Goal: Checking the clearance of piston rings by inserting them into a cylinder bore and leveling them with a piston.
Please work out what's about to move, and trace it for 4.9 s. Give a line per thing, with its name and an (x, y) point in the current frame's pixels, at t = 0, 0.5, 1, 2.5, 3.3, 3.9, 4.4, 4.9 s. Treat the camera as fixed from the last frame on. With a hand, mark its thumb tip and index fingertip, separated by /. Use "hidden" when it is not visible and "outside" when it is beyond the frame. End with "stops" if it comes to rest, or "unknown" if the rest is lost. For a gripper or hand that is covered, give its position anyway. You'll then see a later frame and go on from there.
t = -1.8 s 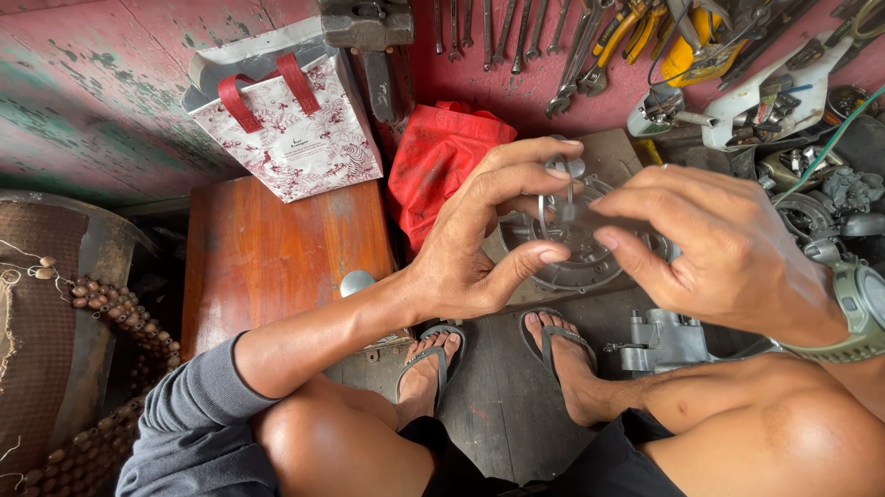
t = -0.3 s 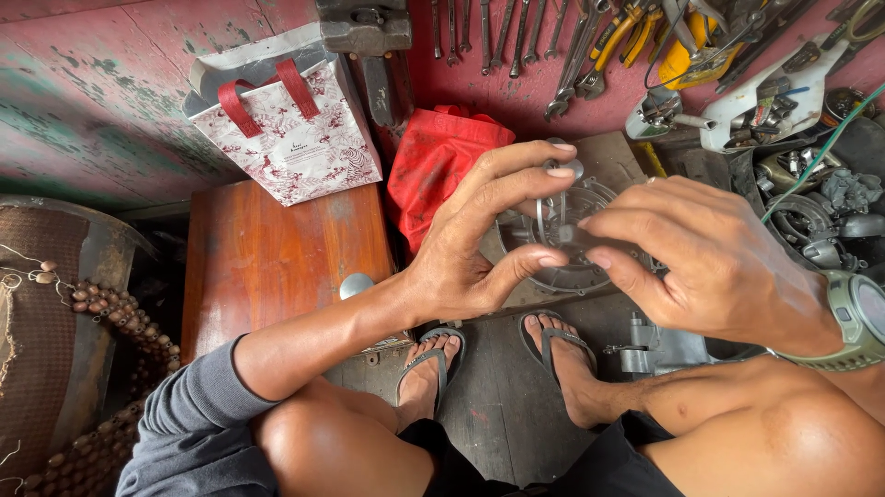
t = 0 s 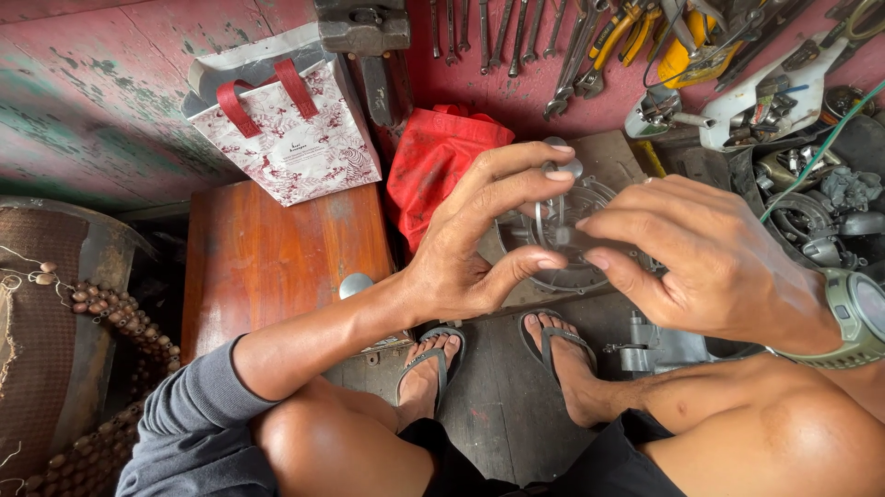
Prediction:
dark folded sandpaper strip: (589, 240) (608, 228) (608, 229) (594, 236) (586, 242) (582, 243) (601, 232) (605, 224)
left hand: (562, 261)/(563, 177) (564, 263)/(562, 180) (564, 263)/(557, 176) (562, 268)/(557, 180) (557, 262)/(558, 169) (554, 262)/(555, 165) (551, 263)/(555, 165) (547, 261)/(553, 155)
right hand: (596, 254)/(592, 229) (600, 235)/(598, 211) (600, 237)/(599, 215) (600, 248)/(595, 222) (600, 257)/(596, 228) (597, 257)/(594, 230) (604, 239)/(600, 216) (605, 235)/(602, 210)

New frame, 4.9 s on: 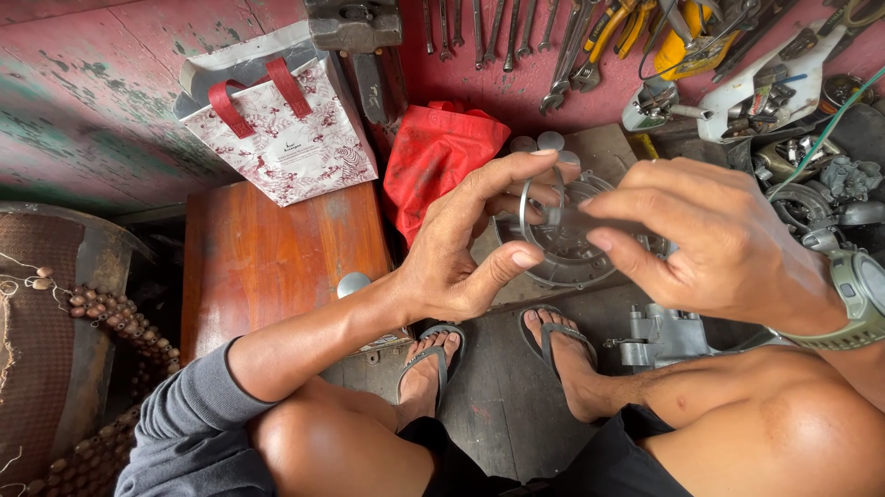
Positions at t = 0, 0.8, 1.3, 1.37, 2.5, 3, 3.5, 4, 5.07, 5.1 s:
thin metal ring: (542, 203) (543, 208) (541, 207) (543, 209) (547, 206) (547, 203) (549, 206) (554, 196) (556, 182) (557, 182)
dark folded sandpaper strip: (599, 222) (582, 238) (575, 242) (582, 239) (598, 223) (584, 231) (600, 219) (591, 223) (570, 219) (570, 219)
left hand: (540, 260)/(545, 154) (535, 257)/(548, 157) (533, 256)/(550, 156) (533, 256)/(550, 158) (533, 255)/(556, 160) (531, 252)/(554, 157) (535, 258)/(558, 158) (538, 242)/(565, 152) (539, 218)/(566, 130) (539, 218)/(566, 129)
right hand: (599, 233)/(596, 209) (594, 252)/(589, 226) (594, 258)/(587, 231) (596, 248)/(590, 222) (598, 234)/(594, 211) (598, 243)/(588, 220) (602, 228)/(596, 206) (599, 236)/(591, 210) (598, 238)/(596, 207) (598, 237)/(597, 205)

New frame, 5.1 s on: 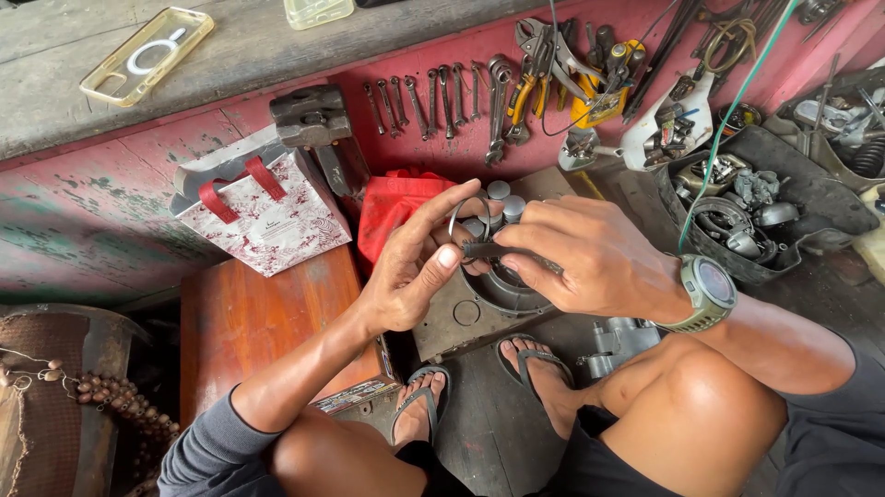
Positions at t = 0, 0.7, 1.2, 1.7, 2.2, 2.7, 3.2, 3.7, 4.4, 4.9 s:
thin metal ring: (470, 225) (473, 222) (470, 220) (472, 220) (475, 218) (481, 216) (485, 212) stops
left hand: (459, 253)/(472, 185) (459, 250)/(475, 182) (456, 246)/(475, 182) (456, 243)/(476, 182) (458, 240)/(478, 180) (464, 236)/(483, 178) (464, 231)/(487, 174) stops
right hand: (513, 261)/(503, 238) (512, 261)/(506, 241) (510, 262)/(502, 238) (512, 261)/(504, 239) (515, 261)/(507, 238) (520, 258)/(516, 236) stops

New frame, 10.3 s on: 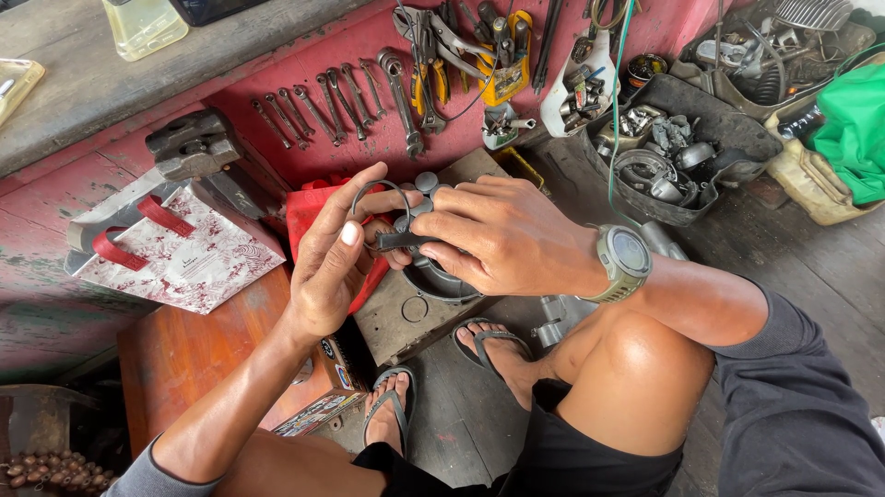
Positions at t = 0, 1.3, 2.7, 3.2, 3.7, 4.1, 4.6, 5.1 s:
dark folded sandpaper strip: (404, 240) (404, 240) hidden hidden hidden (419, 189) (407, 217) (402, 219)
left hand: (355, 225)/(380, 169) (356, 225)/(381, 169) (341, 206)/(372, 156) (343, 207)/(373, 157) (340, 206)/(368, 156) (341, 208)/(359, 154) (350, 213)/(367, 158) (348, 214)/(367, 159)

